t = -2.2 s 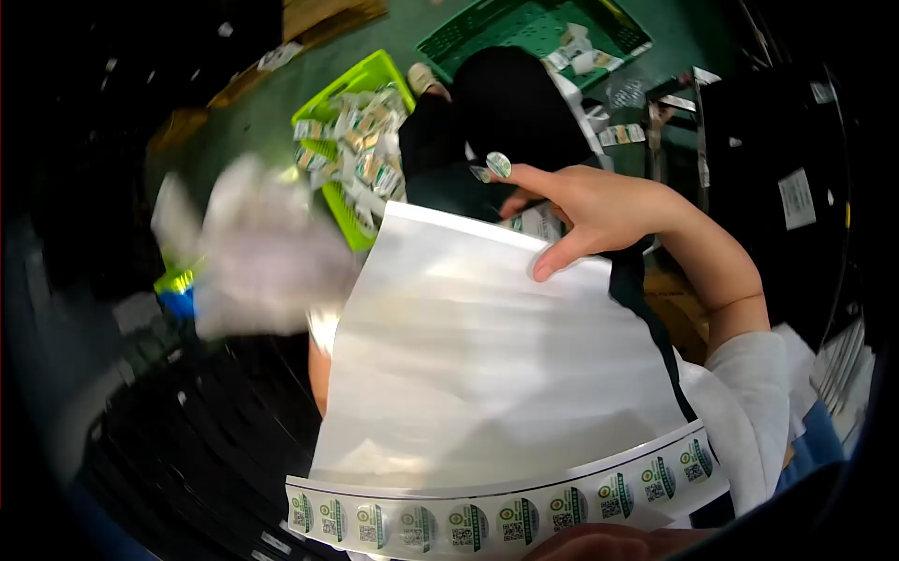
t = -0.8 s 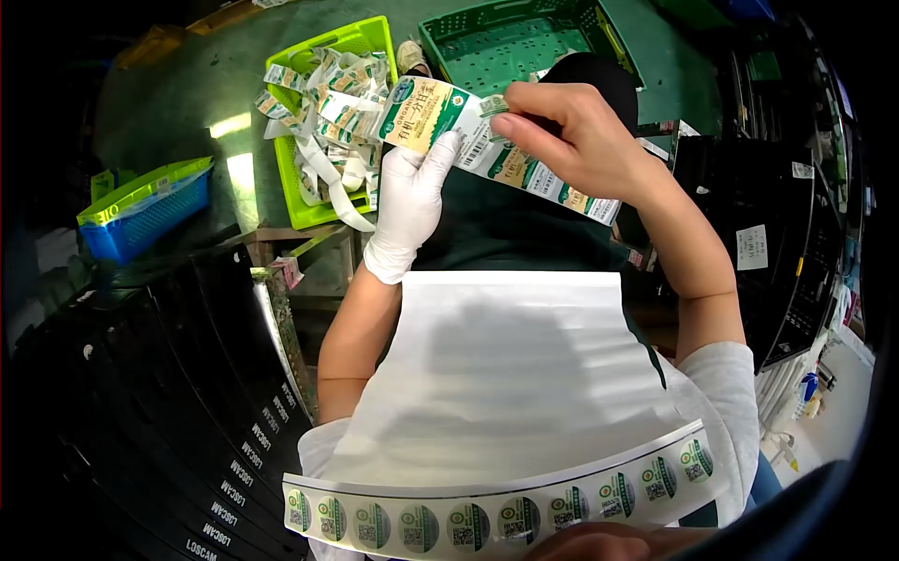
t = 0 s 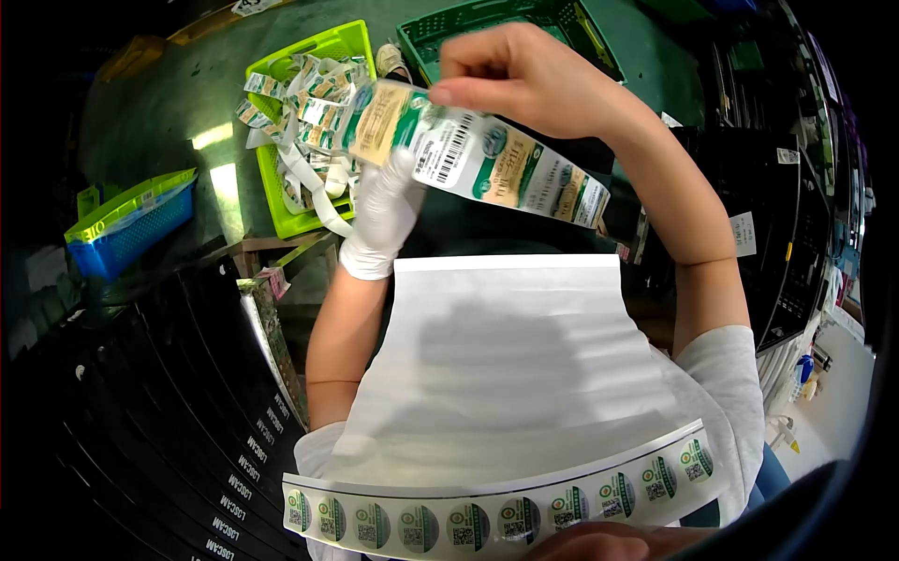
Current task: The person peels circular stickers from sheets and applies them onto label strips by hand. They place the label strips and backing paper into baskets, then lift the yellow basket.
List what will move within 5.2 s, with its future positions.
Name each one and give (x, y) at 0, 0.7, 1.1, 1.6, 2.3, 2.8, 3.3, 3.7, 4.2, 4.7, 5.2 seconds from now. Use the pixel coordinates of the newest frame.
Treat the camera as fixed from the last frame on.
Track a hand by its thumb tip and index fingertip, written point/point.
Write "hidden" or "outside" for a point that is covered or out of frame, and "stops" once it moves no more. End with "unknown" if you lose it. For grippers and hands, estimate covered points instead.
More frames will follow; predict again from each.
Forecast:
long printed label strip: (449, 147) (447, 139) (450, 138) (455, 136) (471, 140) (468, 126) (489, 132) (489, 133) (489, 121) (482, 120) (466, 153)
left hand: (406, 143)/(431, 106) (426, 133)/(419, 104) (468, 152)/(466, 128) (471, 156)/(465, 118) (456, 125)/(459, 101) (490, 144)/(476, 94) (460, 114)/(475, 104) (450, 113)/(457, 93) (471, 115)/(482, 95) (462, 113)/(470, 89) (389, 130)/(314, 56)
right hand: (436, 102)/(473, 102) (503, 91)/(511, 85) (476, 123)/(492, 115) (434, 114)/(469, 106) (514, 135)/(494, 112) (460, 109)/(455, 91) (524, 112)/(475, 68) (513, 84)/(500, 40) (533, 70)/(517, 30) (515, 103)/(481, 65) (526, 156)/(503, 110)

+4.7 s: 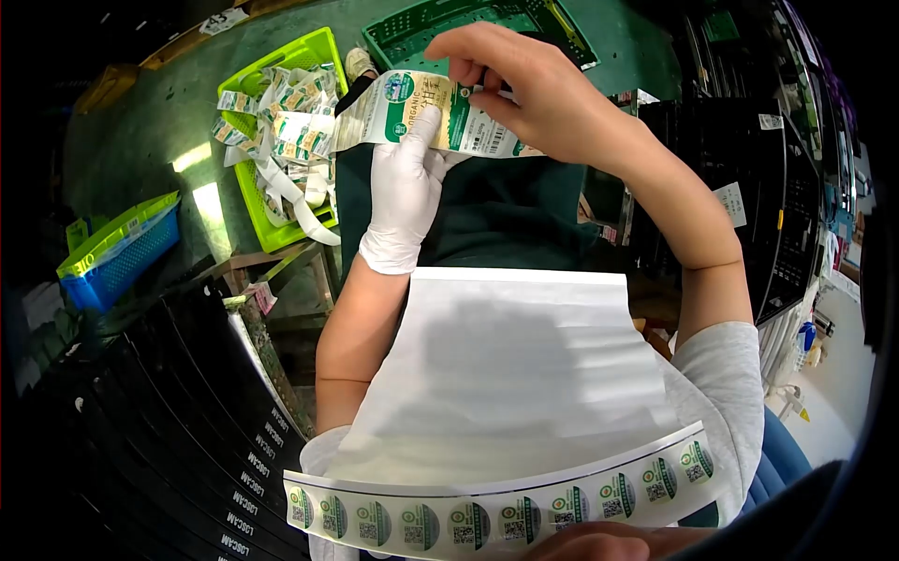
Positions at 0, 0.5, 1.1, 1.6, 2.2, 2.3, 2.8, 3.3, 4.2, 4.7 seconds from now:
long printed label strip: (449, 115) (429, 151) (474, 177) (312, 289) (324, 286) (332, 282) (337, 278) (565, 219) (341, 176) (385, 145)
white sticker backing sheet: (511, 401) (511, 401) (488, 369) (463, 188) (492, 206) (492, 205) (478, 195) (591, 368) (512, 389) (512, 389)
bunch of round green stickers: hidden hidden hidden (393, 82) (422, 57) (426, 53) (450, 34) (617, 28) (475, 123) (434, 96)
left hand: (428, 111)/(436, 84) (346, 136)/(265, 69) (311, 468)/(297, 471) (366, 105)/(362, 98) (423, 107)/(427, 103) (428, 116)/(429, 111) (412, 129)/(408, 117) (531, 479)/(546, 483) (297, 108)/(297, 70) (347, 134)/(354, 94)
right hand: (481, 93)/(441, 57) (494, 147)/(466, 101) (790, 386)/(782, 406) (532, 119)/(515, 78) (394, 101)/(430, 68) (396, 103)/(432, 74) (488, 88)/(459, 31) (634, 103)/(625, 11) (491, 173)/(482, 138) (440, 162)/(439, 120)

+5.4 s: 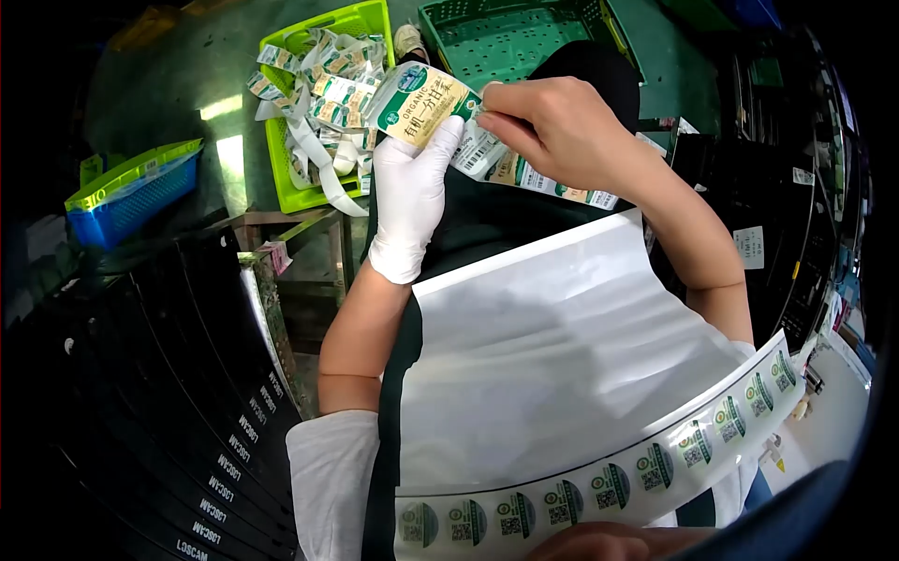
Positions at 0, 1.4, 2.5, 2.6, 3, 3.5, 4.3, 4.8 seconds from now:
long printed label strip: (457, 123) (510, 125) (527, 111) (511, 104) (543, 106) (541, 105) (527, 98) (524, 101)
left hand: (456, 123)/(453, 99) (470, 99)/(474, 82) (474, 75)/(472, 55) (442, 66)/(460, 26) (513, 92)/(520, 76) (505, 86)/(505, 66) (493, 81)/(497, 60) (483, 83)/(490, 60)
right hand: (486, 124)/(509, 123) (537, 84)/(577, 61) (565, 86)/(570, 69) (546, 98)/(549, 93) (600, 72)/(583, 41) (588, 44)/(595, 16) (567, 80)/(568, 45) (566, 63)/(564, 28)

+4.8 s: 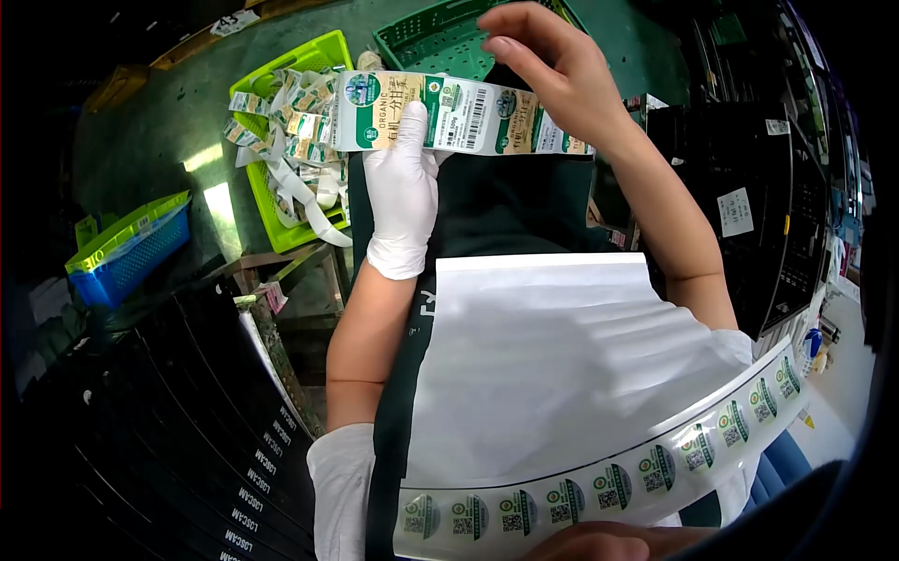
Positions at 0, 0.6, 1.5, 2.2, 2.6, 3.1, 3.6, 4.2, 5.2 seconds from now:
long printed label strip: (457, 115) (430, 114) (432, 118) (470, 180) (611, 153) (473, 251) (453, 258) (442, 250) (443, 243)
white sticker backing sheet: (565, 390) (565, 390) (565, 390) (565, 390) (577, 331) (510, 135) (490, 154) (481, 159) (466, 168)
left hand: (409, 107)/(417, 81) (410, 106)/(418, 78) (402, 111)/(415, 85) (208, 178)/(236, 36) (490, 257)/(490, 244) (436, 187)/(373, 65) (423, 167)/(415, 115) (370, 137)/(372, 156) (426, 129)/(430, 123)
right hand: (489, 66)/(479, 30) (463, 119)/(463, 96) (476, 164)/(467, 130) (531, 147)/(519, 113) (808, 275)/(729, 156) (639, 128)/(634, 81) (607, 133)/(597, 101) (596, 140)/(599, 130) (475, 120)/(508, 78)

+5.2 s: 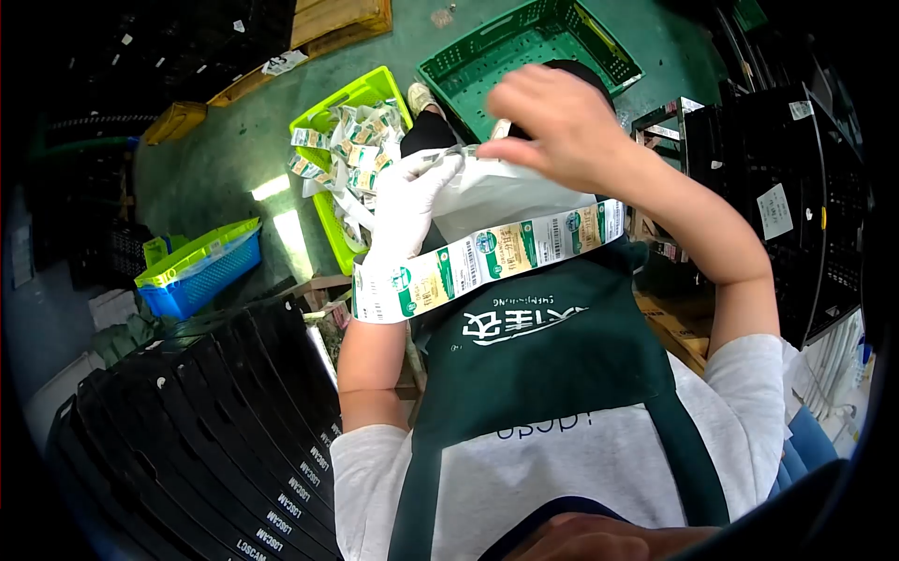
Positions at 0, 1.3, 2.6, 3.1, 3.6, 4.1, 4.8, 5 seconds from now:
long printed label strip: (478, 261) (477, 264) (476, 263) (392, 273) (395, 269) (427, 182) (421, 188) (418, 189)
white sticker backing sheet: (499, 194) (492, 198) (512, 183) (585, 304) (568, 364) (514, 400) stops
left hand: (454, 164)/(459, 158) (443, 169)/(444, 156) (478, 184)/(479, 177) (539, 345)/(550, 337) (413, 92)/(411, 63) (385, 134)/(369, 89) (391, 171)/(394, 158) (391, 171)/(397, 158)
right hand: (485, 155)/(510, 114) (520, 164)/(465, 147) (529, 161)/(457, 104) (658, 65)/outside (534, 251)/(500, 177) (512, 176)/(506, 134) (444, 183)/(467, 182) (430, 183)/(458, 176)

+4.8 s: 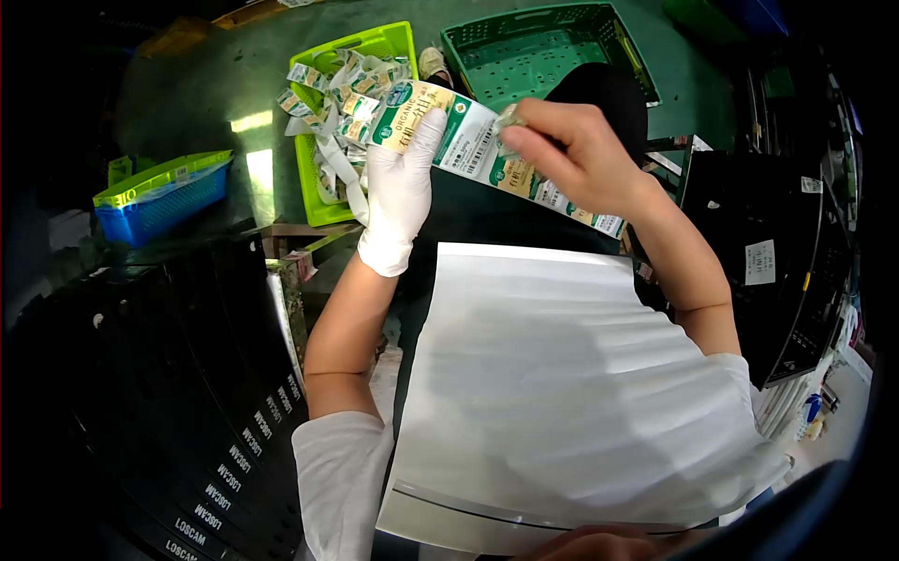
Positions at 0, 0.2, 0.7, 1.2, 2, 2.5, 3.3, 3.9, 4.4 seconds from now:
long printed label strip: (471, 140) (468, 140) (475, 147) (505, 141) (504, 139) (536, 133) (519, 127) (554, 121) (544, 122)
left hand: (437, 113)/(442, 100) (444, 112)/(450, 101) (435, 108)/(443, 101) (482, 123)/(486, 108) (459, 101)/(461, 85) (499, 107)/(514, 98) (488, 97)/(508, 78) (515, 101)/(539, 102) (479, 78)/(511, 58)
right hand: (509, 141)/(526, 149) (489, 137)/(516, 140) (494, 129)/(538, 112) (515, 77)/(530, 76) (523, 134)/(535, 122) (575, 119)/(569, 91) (535, 103)/(543, 95) (602, 111)/(586, 93) (561, 107)/(573, 102)

